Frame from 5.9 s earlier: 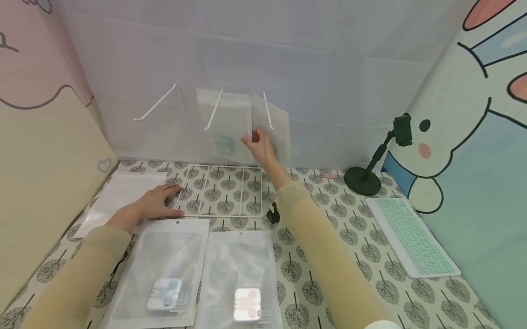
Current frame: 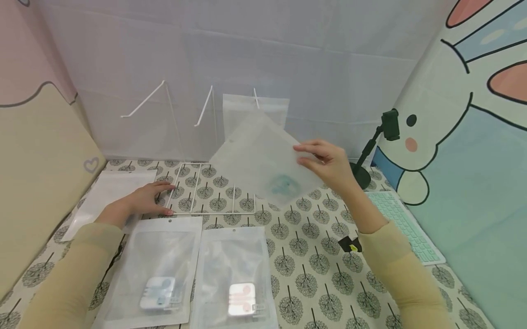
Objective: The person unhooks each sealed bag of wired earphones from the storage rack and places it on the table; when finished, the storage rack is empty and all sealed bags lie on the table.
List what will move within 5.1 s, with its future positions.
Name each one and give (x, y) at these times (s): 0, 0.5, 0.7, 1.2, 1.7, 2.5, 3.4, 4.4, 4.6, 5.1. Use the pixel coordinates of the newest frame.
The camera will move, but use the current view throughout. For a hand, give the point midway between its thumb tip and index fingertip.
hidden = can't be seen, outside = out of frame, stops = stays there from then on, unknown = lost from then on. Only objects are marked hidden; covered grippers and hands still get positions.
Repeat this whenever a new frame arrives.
frosted bag with teal earphones: hidden (299, 169) (314, 172) (337, 189) (328, 223) (316, 259) (314, 274) stops

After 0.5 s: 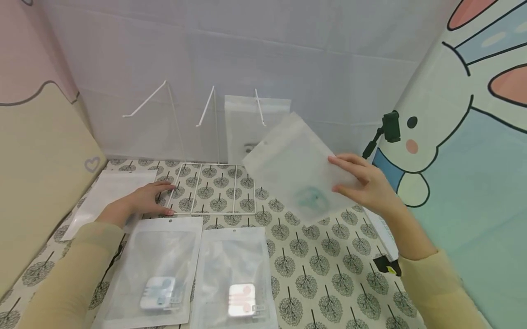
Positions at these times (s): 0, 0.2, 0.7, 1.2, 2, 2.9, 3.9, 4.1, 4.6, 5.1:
frosted bag with teal earphones: (300, 170) (314, 173) (338, 190) (328, 224) (316, 260) (313, 275) stops
right hand: (331, 177) (346, 183) (363, 196) (351, 222) (337, 254) (328, 270) (315, 197) (307, 179) (292, 145) (281, 138)

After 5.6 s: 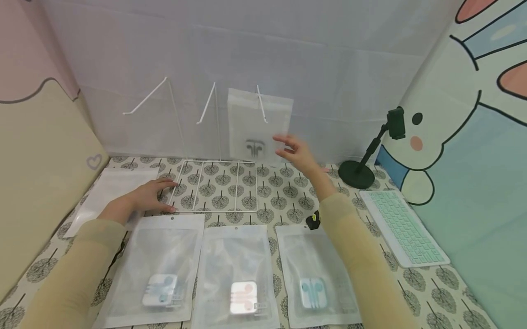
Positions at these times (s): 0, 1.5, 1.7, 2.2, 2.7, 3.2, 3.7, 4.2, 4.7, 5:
frosted bag with black earphones: (259, 127) (271, 133) (271, 135) (275, 142) (278, 151) (281, 160) (284, 164) (312, 158) (330, 159) (320, 169)
right hand: (273, 144) (292, 145) (293, 146) (299, 152) (303, 162) (308, 171) (313, 176) (339, 172) (350, 171) (337, 177)

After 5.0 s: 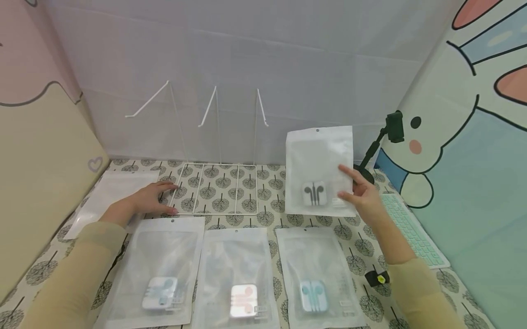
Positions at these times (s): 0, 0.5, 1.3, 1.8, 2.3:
frosted bag with black earphones: (319, 172) (305, 184) (301, 186) (298, 193) (298, 195)
right hand: (337, 180) (318, 186) (314, 185) (311, 194) (310, 198)

